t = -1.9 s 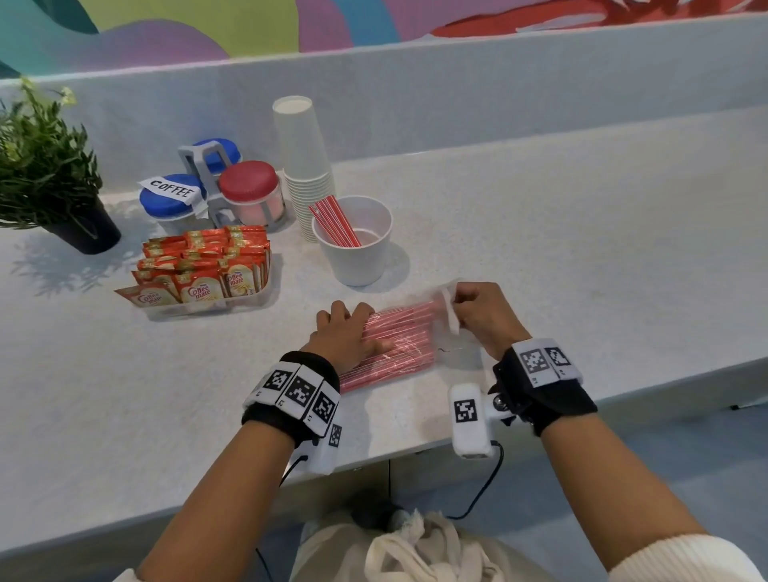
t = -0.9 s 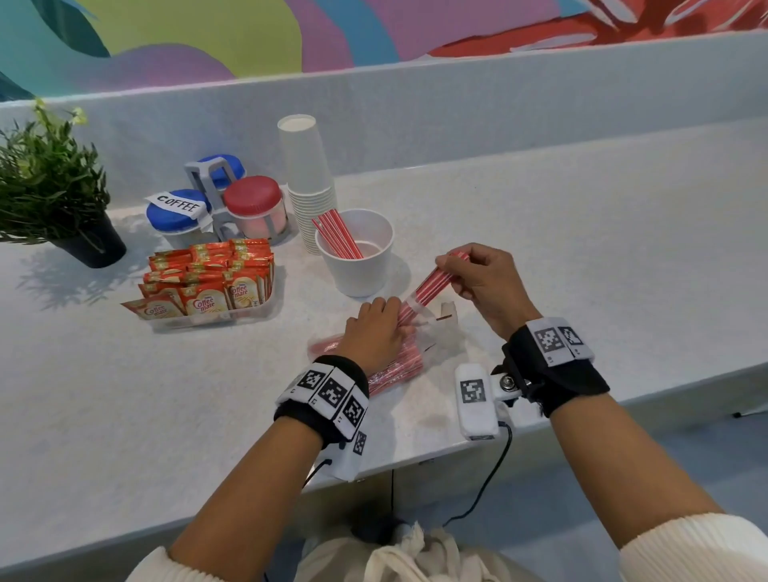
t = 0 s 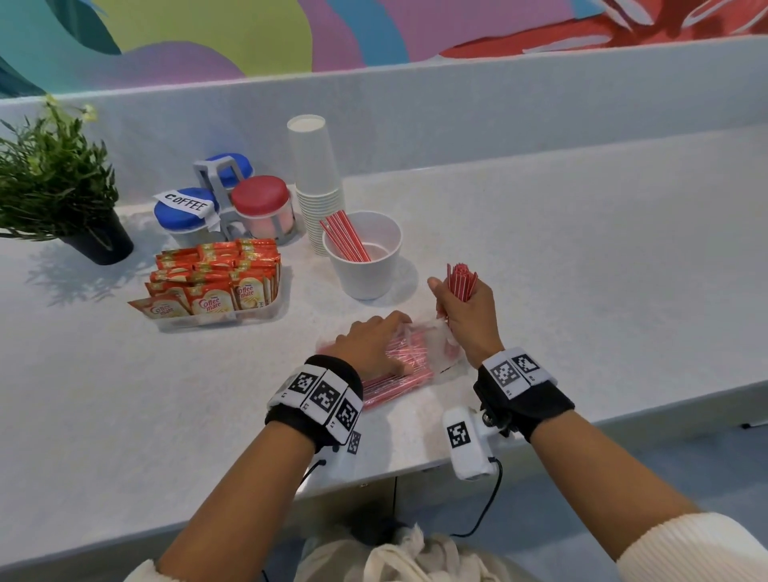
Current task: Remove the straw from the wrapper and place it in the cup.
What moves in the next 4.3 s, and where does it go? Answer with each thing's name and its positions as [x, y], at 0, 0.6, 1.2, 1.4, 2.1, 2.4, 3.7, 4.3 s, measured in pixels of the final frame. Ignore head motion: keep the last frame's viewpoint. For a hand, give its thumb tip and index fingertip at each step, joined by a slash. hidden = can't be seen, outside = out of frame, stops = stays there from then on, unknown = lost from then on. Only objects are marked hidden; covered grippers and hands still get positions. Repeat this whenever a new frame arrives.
clear plastic bag of red straws: [402, 364] [370, 372] [370, 372] [370, 372] [370, 372] [370, 372] [401, 357] [393, 361]
bunch of red straws: [458, 292] [392, 184] [347, 222] [341, 228] hidden hidden hidden hidden
left hand: [411, 370]/[408, 323] [340, 215]/[338, 214] [326, 221]/[327, 225] [308, 221]/[319, 220] [320, 214]/[336, 198] [327, 217]/[330, 204] [408, 349]/[380, 323] [393, 359]/[372, 331]
right hand: [431, 276]/[440, 296] [373, 134]/[368, 175] [329, 198]/[332, 216] [320, 218]/[338, 221] [337, 246]/[342, 230] [343, 229]/[350, 225] [464, 302]/[460, 311] [408, 322]/[405, 326]

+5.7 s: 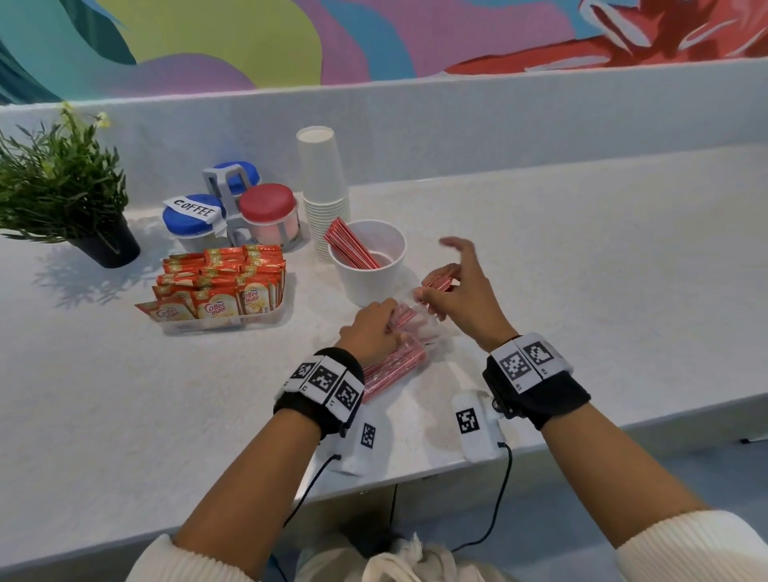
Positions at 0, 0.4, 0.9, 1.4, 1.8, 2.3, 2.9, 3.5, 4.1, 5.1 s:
clear plastic bag of red straws: [398, 354] [398, 360] [397, 348] [403, 351] [398, 352] [368, 366] [368, 366] [368, 366] [368, 366] [402, 345]
bunch of red straws: [422, 302] [420, 295] [460, 274] [456, 257] [449, 252] [364, 218] [347, 243] hidden hidden hidden
left hand: [410, 334]/[400, 318] [408, 332]/[406, 314] [391, 335]/[387, 312] [406, 358]/[399, 303] [407, 313]/[402, 272] [333, 231]/[326, 211] [304, 198]/[320, 195] [338, 240]/[332, 205] [337, 239]/[337, 222] [398, 363]/[373, 326]
right hand: [415, 291]/[436, 246] [391, 293]/[394, 305] [463, 249]/[463, 271] [436, 231]/[440, 253] [426, 225]/[432, 257] [339, 185]/[342, 213] [339, 252]/[354, 241] [357, 239]/[358, 213] [353, 246]/[350, 205] [444, 329]/[433, 331]

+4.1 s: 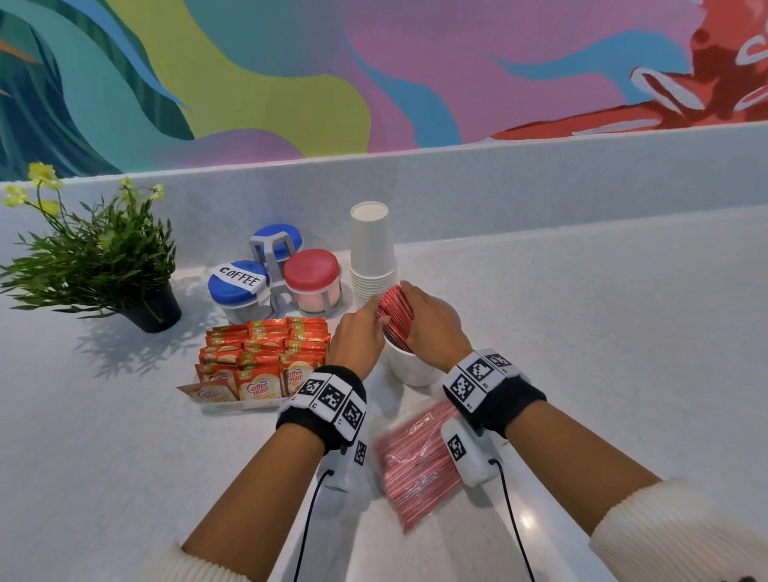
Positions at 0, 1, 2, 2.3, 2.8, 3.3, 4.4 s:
clear plastic bag of red straws: [420, 462] [459, 439] [433, 464] [429, 465] [425, 457] [431, 456] [432, 466]
bunch of red straws: hidden hidden hidden [438, 433] [453, 413] [450, 404] [490, 372]
left hand: [387, 316]/[387, 297] [456, 461]/[424, 412] [433, 461]/[411, 427] [430, 451]/[403, 431] [421, 442]/[398, 430] [432, 429]/[423, 421] [428, 464]/[437, 413]
right hand: [404, 323]/[400, 280] [505, 419]/[494, 423] [455, 423]/[441, 419] [464, 419]/[462, 422] [478, 393]/[480, 396] [452, 392]/[467, 387] [463, 334]/[470, 357]

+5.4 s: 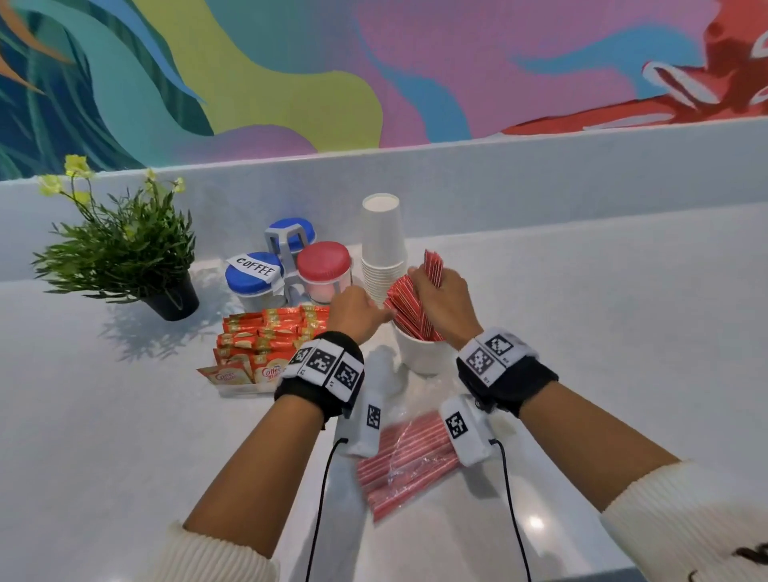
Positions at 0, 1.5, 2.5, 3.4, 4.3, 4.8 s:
clear plastic bag of red straws: [410, 458] [410, 458] [439, 440] [436, 449] [429, 458] [425, 459]
bunch of red straws: hidden hidden hidden hidden [457, 412] [453, 391]
left hand: [394, 308]/[379, 314] [418, 309]/[399, 267] [431, 380]/[410, 358] [443, 446]/[413, 429] [435, 443]/[411, 437] [439, 431]/[419, 417]
right hand: [410, 264]/[409, 293] [421, 287]/[422, 264] [482, 376]/[477, 382] [444, 422]/[434, 422] [470, 390]/[467, 393] [455, 365]/[474, 349]

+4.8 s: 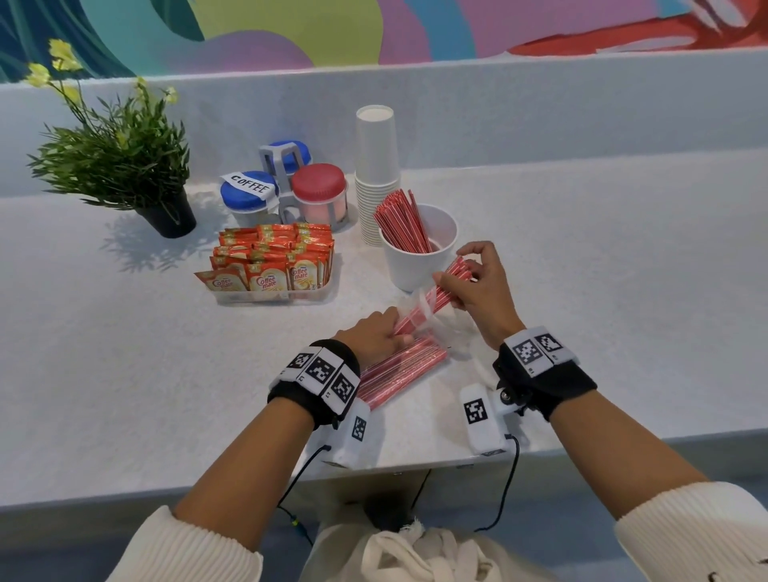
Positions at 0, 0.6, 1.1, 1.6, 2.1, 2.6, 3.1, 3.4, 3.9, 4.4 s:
clear plastic bag of red straws: [406, 360] [402, 359] [403, 356] [391, 356] [391, 356] [391, 356] [391, 356] [391, 356] [391, 356] [415, 347]
bunch of red straws: [434, 298] [468, 255] [458, 265] [417, 197] [396, 213] hidden hidden hidden hidden hidden
left hand: [420, 336]/[403, 328] [400, 329]/[406, 292] [411, 325]/[413, 296] [372, 215]/[368, 208] [362, 200]/[373, 206] [368, 189]/[375, 187] [393, 215]/[390, 178] [389, 220]/[395, 188] [392, 233]/[375, 197] [413, 330]/[391, 303]
right hand: [438, 274]/[457, 259] [451, 223]/[450, 249] [433, 236]/[441, 262] [396, 163]/[400, 201] [380, 221]/[388, 223] [397, 227]/[393, 210] [411, 220]/[408, 185] [398, 219]/[404, 183] [467, 208]/[460, 198] [437, 313]/[442, 321]

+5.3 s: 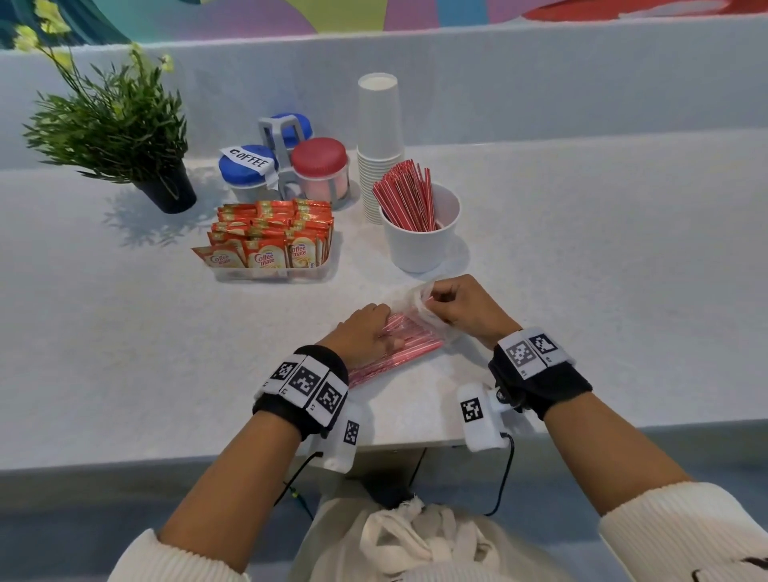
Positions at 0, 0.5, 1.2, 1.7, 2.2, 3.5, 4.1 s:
bunch of red straws: hidden [417, 311] [434, 283] [459, 256] [501, 244] [470, 238] [465, 174]
left hand: [401, 339]/[390, 328] [398, 335]/[386, 329] [412, 322]/[405, 322] [415, 332]/[402, 320] [397, 324]/[398, 317] [408, 362]/[404, 318] [408, 223]/[400, 217]
right hand: [424, 307]/[418, 309] [423, 305]/[418, 308] [427, 265]/[439, 265] [444, 240]/[453, 253] [494, 203]/[494, 224] [445, 216]/[445, 225] [460, 126]/[440, 175]

